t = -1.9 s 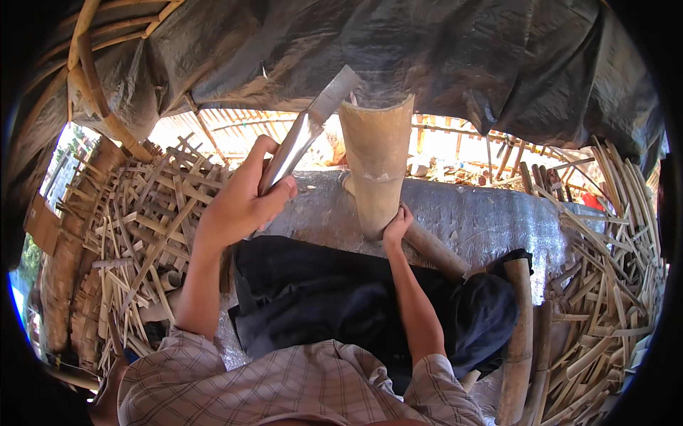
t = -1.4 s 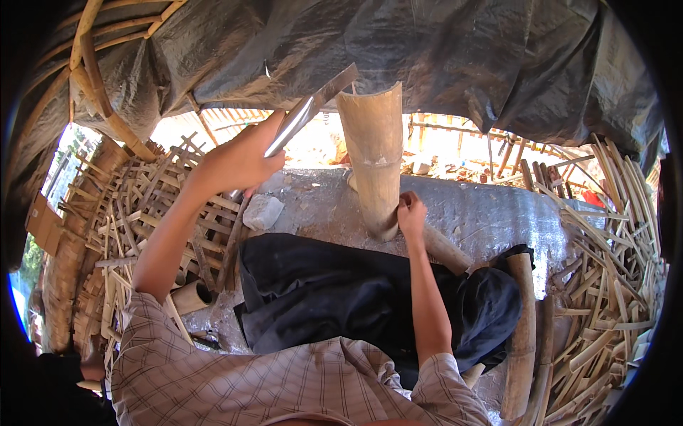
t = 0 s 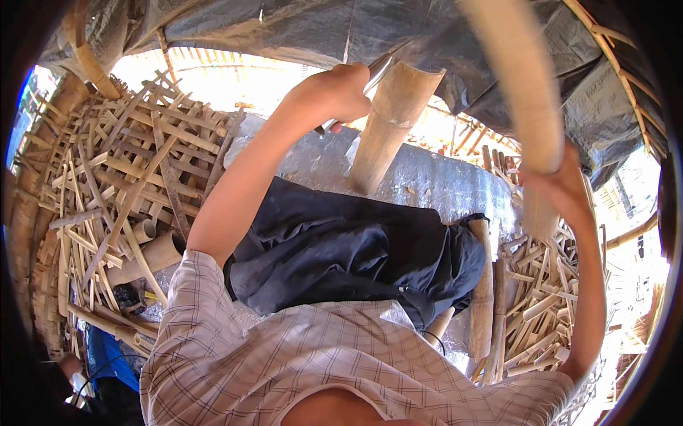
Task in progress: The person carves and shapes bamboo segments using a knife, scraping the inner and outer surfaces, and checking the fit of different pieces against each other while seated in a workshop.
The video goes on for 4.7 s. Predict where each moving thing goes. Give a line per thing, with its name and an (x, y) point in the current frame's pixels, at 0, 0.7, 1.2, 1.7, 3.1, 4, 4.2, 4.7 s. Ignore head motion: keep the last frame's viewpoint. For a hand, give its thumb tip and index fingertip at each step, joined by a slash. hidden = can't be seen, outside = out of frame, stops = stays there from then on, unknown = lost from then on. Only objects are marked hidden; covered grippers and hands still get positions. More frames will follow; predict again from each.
steel knife: (371, 81) (364, 78) (356, 77) (366, 82) (366, 103) (314, 136) (315, 134) (328, 144)
wide half-split bamboo segment: (392, 122) (392, 122) (392, 122) (392, 122) (384, 132) (377, 119) (374, 114) (391, 114)
round bamboo tube mallet: (525, 91) (504, 86) (597, 89) (465, 95) (396, 79) (376, 152) (367, 154) (363, 153)
left hand: (353, 102)/(346, 97) (346, 109)/(343, 97) (331, 109)/(331, 100) (341, 113)/(337, 100) (343, 129)/(349, 107) (319, 166)/(317, 143) (333, 147)/(325, 146) (335, 171)/(329, 165)
right hand: (526, 170)/(542, 133) (504, 138)/(516, 103) (581, 84)/(570, 75) (493, 145)/(498, 105) (443, 186)/(464, 154) (385, 254)/(390, 217) (376, 256)/(384, 224) (370, 280)/(382, 243)

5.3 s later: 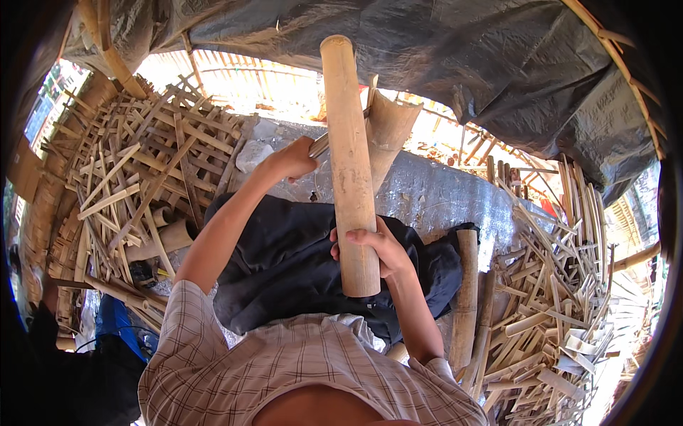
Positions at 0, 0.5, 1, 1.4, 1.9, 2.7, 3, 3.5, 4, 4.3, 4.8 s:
steel knife: (319, 146) (354, 126) (353, 113) (346, 124) (327, 125) (336, 141) (343, 141) (345, 138) (337, 152) (338, 170) (335, 167)
wide half-split bamboo segment: (386, 141) (396, 147) (391, 139) (394, 144) (378, 146) (383, 160) (394, 150) (382, 148) (387, 149) (401, 154) (381, 158)
round bamboo tube mallet: (350, 165) (436, 110) (397, 155) (497, 110) (375, 160) (382, 150) (493, 129) (390, 144) (390, 170) (383, 176) (401, 168)
left hand: (315, 164)/(310, 156) (322, 142)/(328, 124) (331, 128)/(324, 129) (315, 142)/(310, 141) (301, 143)/(295, 144) (307, 157)/(305, 149) (311, 159)/(308, 151) (320, 157)/(317, 149) (311, 171)/(307, 167) (315, 188)/(310, 185) (311, 187)/(306, 185)
right hand: (350, 235)/(340, 220) (411, 154)/(414, 119) (396, 225)/(415, 206) (441, 142)/(483, 105) (375, 218)/(387, 199) (373, 201)/(385, 179) (428, 132)/(468, 91) (395, 205)/(409, 181) (394, 227)/(423, 192) (401, 236)/(410, 216) (391, 218)/(416, 191)

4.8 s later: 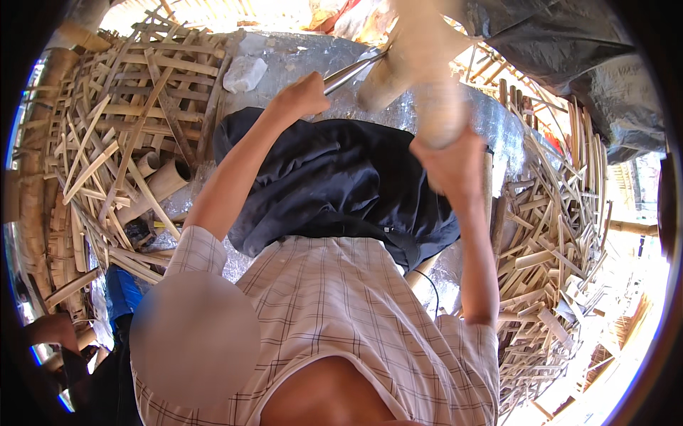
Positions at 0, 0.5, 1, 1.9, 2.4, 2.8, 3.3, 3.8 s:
steel knife: (345, 75) (347, 77) (345, 84) (326, 100) (334, 104) (324, 130) (319, 130) (317, 131)
wide half-split bamboo segment: (397, 66) (412, 54) (418, 45) (394, 39) (398, 61) (438, 56) (457, 48) hidden
round bamboo tube mallet: (433, 80) (491, 68) (394, 98) (370, 103) (463, 13) (376, 131) (431, 87) (436, 115)
left hand: (317, 99)/(310, 96) (322, 104)/(316, 97) (323, 110)/(318, 100) (313, 124)/(307, 118) (314, 129)/(310, 121) (307, 144)/(306, 137) (302, 147)/(297, 141) (299, 148)/(296, 143)
right hand: (421, 136)/(448, 108) (476, 119)/(468, 85) (410, 155)/(424, 137) (389, 159)/(395, 145) (406, 90)/(442, 57) (385, 176)/(402, 157) (426, 133)/(444, 124) (422, 150)/(432, 149)

